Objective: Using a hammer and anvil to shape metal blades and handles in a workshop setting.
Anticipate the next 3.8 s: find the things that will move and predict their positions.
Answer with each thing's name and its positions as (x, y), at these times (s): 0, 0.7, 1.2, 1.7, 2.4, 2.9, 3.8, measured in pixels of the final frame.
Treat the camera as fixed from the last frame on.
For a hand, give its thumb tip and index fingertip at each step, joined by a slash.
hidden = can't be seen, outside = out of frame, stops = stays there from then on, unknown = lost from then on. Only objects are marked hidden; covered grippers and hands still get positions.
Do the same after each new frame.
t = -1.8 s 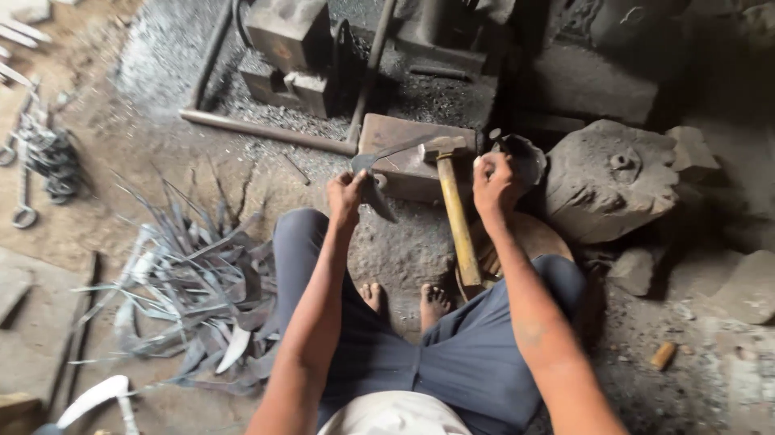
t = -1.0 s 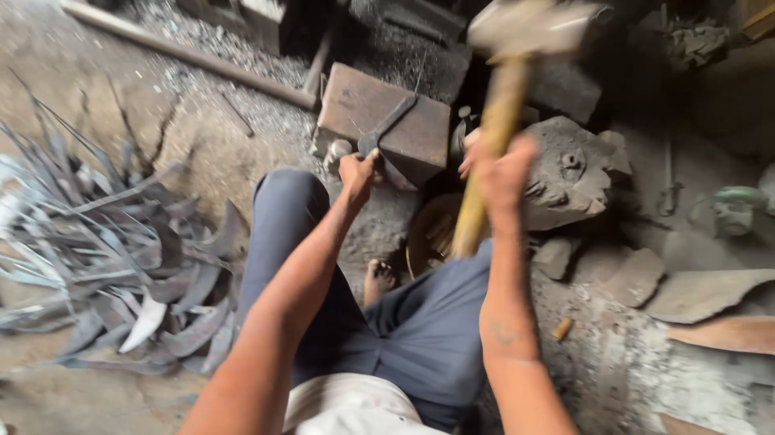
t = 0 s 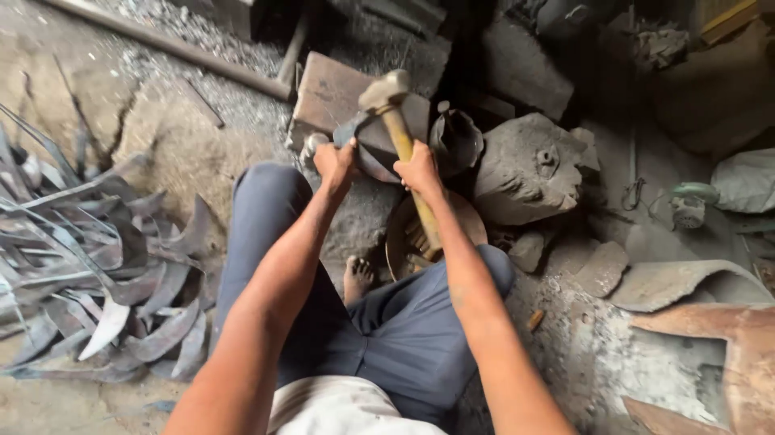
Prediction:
wooden-handled hammer: (404, 147) (423, 160) (406, 169) (431, 144) (416, 138) (430, 136) (425, 155)
curved sickle blade: (348, 132) (352, 140) (342, 162) (333, 167) (330, 163) (315, 154) (336, 135)
left hand: (354, 139)/(344, 154) (341, 152)/(343, 143) (333, 173)/(335, 165) (319, 189)/(326, 171) (313, 180)/(318, 168) (307, 155)/(314, 162) (329, 140)/(330, 143)
right hand: (401, 163)/(409, 157) (422, 131)/(418, 153) (394, 145)/(400, 170) (427, 124)/(425, 147) (402, 122)/(413, 141) (425, 111)/(426, 135) (448, 156)/(447, 174)

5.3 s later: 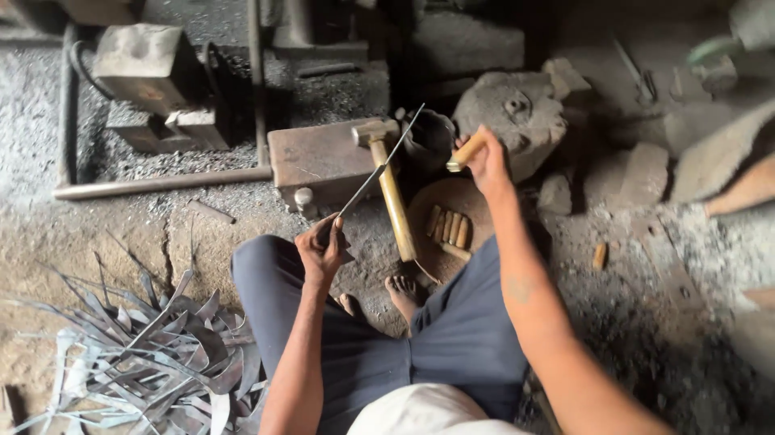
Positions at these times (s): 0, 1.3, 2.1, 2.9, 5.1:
wooden-handled hammer: (386, 179) (386, 179) (374, 176) (374, 132) hidden
curved sickle blade: (346, 208) (368, 218) (296, 223) (303, 226) (352, 281)
wooden sickle handle: (467, 151) (415, 158) (274, 181) (294, 187) (336, 214)
left hand: (341, 219)/(340, 214) (362, 239)/(363, 224) (304, 167)/(301, 175) (319, 177)/(310, 191) (192, 232)/(165, 236)
right hand: (483, 128)/(475, 133) (414, 119)/(419, 139) (359, 177)/(371, 155) (346, 149)/(348, 138) unknown

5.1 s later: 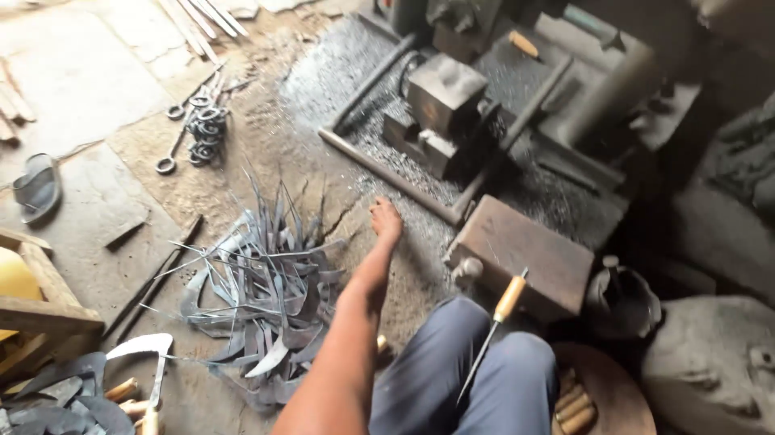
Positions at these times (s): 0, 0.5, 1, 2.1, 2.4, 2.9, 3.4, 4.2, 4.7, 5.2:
wooden-handled hammer: hidden hidden outside outside (564, 302) (589, 379) (613, 290) (528, 284) (533, 286) (525, 285)
curved sickle blade: (477, 362) (477, 362) (477, 362) (477, 362) (477, 362) (477, 362) (476, 321) (459, 324) (480, 308) (477, 308)
wooden sickle handle: (510, 297) (510, 297) (510, 297) (510, 297) (510, 297) (510, 297) (513, 267) (496, 272) (521, 247) (517, 244)
short flat metal bar: hidden hidden (482, 216) (541, 241) (482, 225) (419, 207) (404, 205) stops
left hand: (388, 208)/(372, 197) (391, 200)/(390, 202) (486, 225)/(490, 215) (542, 256)/(543, 256) (537, 254)/(540, 256) (451, 207)/(446, 209) (514, 279)/(499, 275) (493, 277)/(477, 276) (512, 258)/(496, 260) (509, 260)/(494, 262)

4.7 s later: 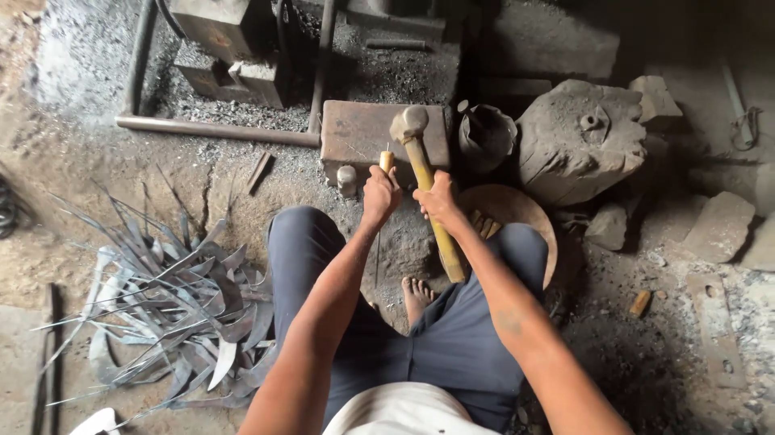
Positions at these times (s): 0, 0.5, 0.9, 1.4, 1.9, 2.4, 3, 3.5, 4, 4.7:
wooden-handled hammer: (424, 181) (417, 182) (440, 187) (408, 169) (409, 169) (444, 186) (451, 172) (450, 166) (433, 177) (432, 168)
curved sickle blade: (378, 245) (374, 244) hidden hidden hidden (324, 259) (359, 219) (360, 249) stops
wooden sickle handle: (385, 164) (379, 162) (347, 185) (327, 194) (324, 192) (339, 179) (365, 149) (384, 162) (384, 159) (377, 153)
left hand: (393, 167)/(381, 177) (391, 171)/(380, 179) (398, 161)/(388, 178) (398, 175)/(392, 181) (397, 176)/(392, 179) (399, 178)/(393, 165) (397, 166)/(398, 177) (399, 172)/(402, 186) (401, 169)/(401, 181) (396, 168)/(397, 180)
right hand: (415, 195)/(425, 189) (408, 192)/(417, 188) (423, 192)/(434, 198) (422, 184)/(432, 197) (407, 176)/(415, 187) (430, 169)/(443, 175) (438, 158)/(449, 168) (440, 143)/(448, 161) (414, 158)/(422, 173) (416, 161)/(429, 170)

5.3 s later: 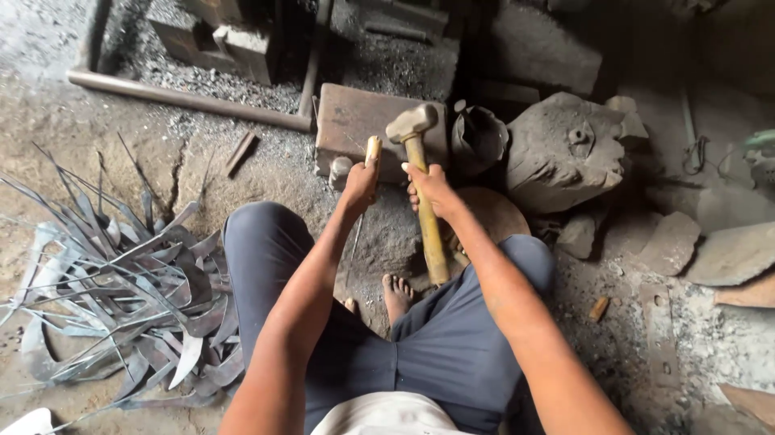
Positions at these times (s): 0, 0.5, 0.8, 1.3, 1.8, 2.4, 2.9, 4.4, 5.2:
wooden-handled hammer: (421, 181) (421, 178) (421, 178) (413, 177) (419, 141) (414, 150) (418, 150) (423, 158) (425, 181)
curved sickle blade: (358, 230) (374, 241) (382, 191) (360, 209) (359, 218) (385, 209) (384, 210) (321, 165) (318, 125)
wooden sickle handle: (373, 152) (335, 133) (363, 116) (363, 113) (364, 117) (376, 117) (377, 123) (232, 39) (179, 75)
left hand: (371, 156)/(375, 176) (324, 130)/(349, 143) (351, 152)/(380, 165) (365, 165)/(375, 184) (365, 172)/(365, 197) (374, 173)/(375, 191) (379, 178)/(384, 204) (288, 132)/(304, 116) (279, 98)/(279, 107)
right hand: (402, 166)/(412, 179) (360, 207)/(372, 215) (379, 176)/(373, 186) (401, 169)/(406, 169) (403, 153)/(417, 148) (402, 156)/(414, 150) (404, 154)/(416, 146) (409, 159)/(416, 151) (412, 182)/(420, 174)

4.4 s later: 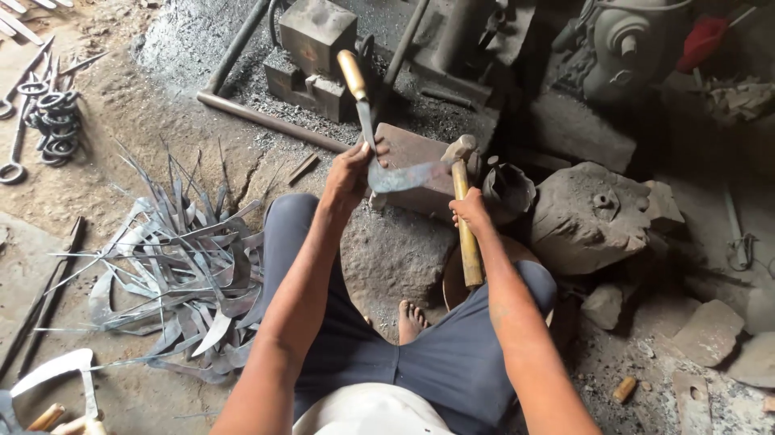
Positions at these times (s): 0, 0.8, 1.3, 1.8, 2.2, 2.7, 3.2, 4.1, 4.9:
wooden-handled hammer: (464, 202) (461, 221) (457, 182) (445, 192) (437, 194) (441, 185) (460, 196) (471, 236) (472, 225)
curved sickle blade: (383, 176) (385, 158) (399, 178) (404, 190) (398, 181) (399, 206) (399, 196) (414, 186) (439, 192)
wooden sickle handle: (351, 75) (300, 99) (329, 127) (326, 137) (326, 125) (332, 140) (339, 119) (422, 272) (412, 271)
left hand: (367, 144)/(381, 138) (362, 132)/(360, 138) (372, 150)/(373, 157) (372, 161)/(356, 165) (371, 151)/(366, 157) (366, 170)/(359, 175) (371, 156)/(359, 159) (414, 219)/(419, 220) (433, 226)/(436, 239)
right hand: (451, 203)/(458, 199) (450, 223)/(458, 218) (461, 163)/(456, 187) (440, 176)/(441, 198) (435, 182)/(435, 201) (438, 172)/(437, 197) (459, 183)/(457, 205) (459, 217)/(463, 237) (469, 208)/(470, 227)

